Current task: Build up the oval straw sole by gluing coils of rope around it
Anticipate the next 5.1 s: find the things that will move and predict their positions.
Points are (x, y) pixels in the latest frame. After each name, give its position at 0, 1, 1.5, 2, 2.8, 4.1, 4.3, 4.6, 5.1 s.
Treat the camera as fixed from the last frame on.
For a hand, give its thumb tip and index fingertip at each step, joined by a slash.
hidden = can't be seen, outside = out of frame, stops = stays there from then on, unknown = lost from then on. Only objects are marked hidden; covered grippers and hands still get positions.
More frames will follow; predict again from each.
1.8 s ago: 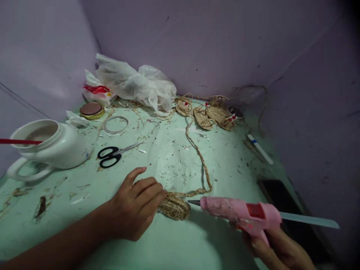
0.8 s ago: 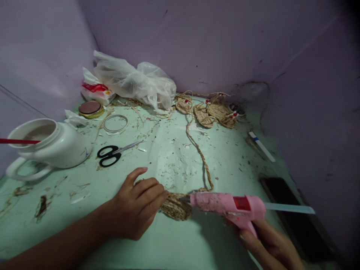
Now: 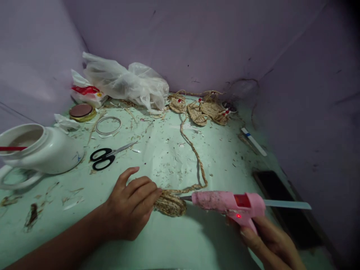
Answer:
pink hot glue gun: (232, 205) (232, 210) (248, 189) (229, 156) stops
oval straw sole: (166, 202) (166, 199) (158, 200) (155, 201) (155, 202) (157, 200) (157, 199) (158, 204) (158, 208)
left hand: (150, 201)/(162, 194) (151, 197)/(160, 189) (146, 201)/(156, 189) (144, 207)/(156, 192) (145, 211)/(155, 193) (145, 201)/(157, 189) (148, 200)/(158, 189) (141, 206)/(154, 195) (138, 210)/(154, 197)
right hand: (240, 232)/(236, 212) (244, 233)/(236, 212) (257, 207)/(242, 200) (233, 165)/(239, 162) (181, 189)/(165, 189) (188, 206)/(174, 199) (187, 206)/(175, 199) (191, 206)/(175, 189) (190, 202)/(175, 191)

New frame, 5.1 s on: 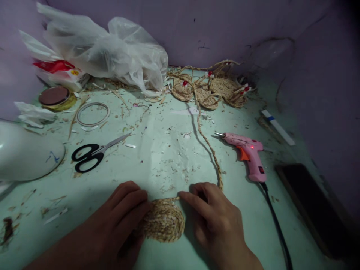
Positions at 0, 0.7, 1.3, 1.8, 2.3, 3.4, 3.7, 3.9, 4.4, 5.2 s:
oval straw sole: (159, 220) (158, 214) (159, 213) (158, 213) (161, 214) (160, 214) (157, 215) (158, 215) (152, 216) (153, 218)
braided straw rope: (214, 154) (216, 160) (223, 163) (208, 162) (199, 161) (199, 164) (199, 163) (201, 161) (200, 162) (202, 166)
left hand: (134, 224)/(153, 207) (136, 222)/(152, 201) (137, 219)/(152, 200) (140, 217)/(156, 203) (146, 227)/(167, 200) (146, 231)/(161, 209) (138, 231)/(161, 197) (139, 231)/(161, 202) (136, 229)/(151, 206) (138, 230)/(151, 212)
right hand: (199, 209)/(180, 196) (196, 212)/(185, 205) (194, 218)/(185, 217) (185, 222)/(181, 220) (184, 227)/(168, 203) (188, 232)/(168, 207) (196, 228)/(173, 193) (195, 225)/(174, 195) (194, 233)/(173, 205) (192, 238)/(175, 222)

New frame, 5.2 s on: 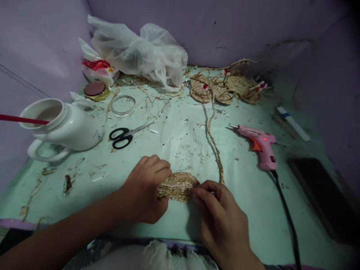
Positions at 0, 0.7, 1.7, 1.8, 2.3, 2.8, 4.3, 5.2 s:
oval straw sole: (174, 186) (174, 183) (175, 188) (175, 187) (176, 187) (175, 185) (170, 162) (157, 148)
braided straw rope: (217, 151) (215, 154) (217, 156) (220, 159) (222, 161) (223, 154) (210, 127) (207, 124)
left hand: (163, 194)/(172, 182) (168, 195)/(172, 184) (166, 197)/(173, 181) (167, 197)/(172, 181) (163, 195)/(173, 184) (161, 194)/(173, 173) (165, 160)/(168, 164) (150, 147)/(157, 143)
right hand: (207, 204)/(193, 190) (178, 197)/(170, 198) (217, 199)/(210, 204) (243, 215)/(235, 217) (219, 221)/(214, 220) (195, 205)/(181, 199) (258, 164)/(264, 169) (267, 154)/(233, 154)

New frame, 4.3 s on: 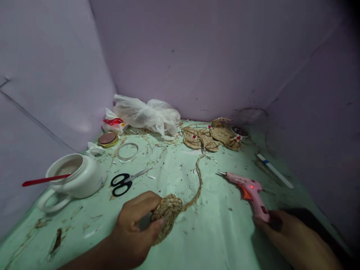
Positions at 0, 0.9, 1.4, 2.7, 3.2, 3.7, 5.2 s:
pink hot glue gun: (248, 189) (237, 195) (218, 204) (222, 207) (223, 208) (224, 210) (253, 181)
oval straw sole: (165, 215) (154, 200) (156, 205) (160, 210) (164, 212) (167, 213) (160, 232)
left hand: (161, 214)/(164, 219) (148, 200)/(155, 195) (153, 199)/(159, 196) (157, 205)/(164, 205) (163, 211)/(168, 212) (165, 212)/(172, 213) (162, 226)/(159, 215)
right hand: (255, 216)/(263, 223) (246, 210)/(222, 206) (227, 221)/(214, 218) (230, 224)/(220, 223) (229, 224)/(219, 224) (228, 225)/(220, 228) (251, 193)/(243, 198)

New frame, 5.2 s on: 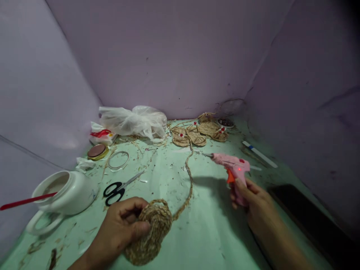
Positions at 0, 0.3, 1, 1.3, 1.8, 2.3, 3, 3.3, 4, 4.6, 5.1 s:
pink hot glue gun: (233, 168) (236, 171) (240, 176) stops
oval straw sole: (150, 232) (148, 250) (157, 245) (156, 246) (167, 241) (167, 237) (169, 237) (169, 237) (177, 242) stops
braided straw rope: (191, 180) (191, 183) (190, 176) (199, 173) (201, 178) (201, 178) (205, 184) (204, 187) (208, 180) (203, 183) (202, 185)
left hand: (150, 226)/(149, 216) (150, 233)/(150, 230) (153, 240)/(151, 240) (155, 225)/(157, 233) (163, 253)/(164, 226) (161, 250)/(165, 226) (164, 249)/(165, 225) (166, 248)/(166, 225) (167, 231)/(175, 220) (169, 214)/(177, 202) (170, 215)/(176, 201)

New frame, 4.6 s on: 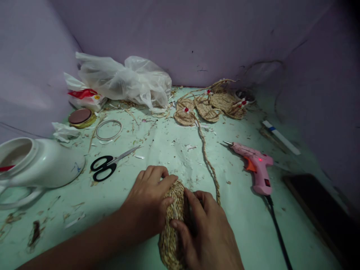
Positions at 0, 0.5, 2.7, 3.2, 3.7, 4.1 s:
oval straw sole: (173, 222) (174, 223) (180, 210) (183, 221) (174, 227) (168, 222)
braided straw rope: (209, 165) (207, 167) hidden (210, 167) (221, 180) (221, 180)
left hand: (166, 195)/(177, 183) (167, 195)/(175, 181) (175, 217)/(186, 197) (177, 210)/(184, 189) (172, 193)/(178, 179) (147, 188)/(149, 178)
right hand: (180, 218)/(183, 190) (179, 219)/(186, 200) unknown

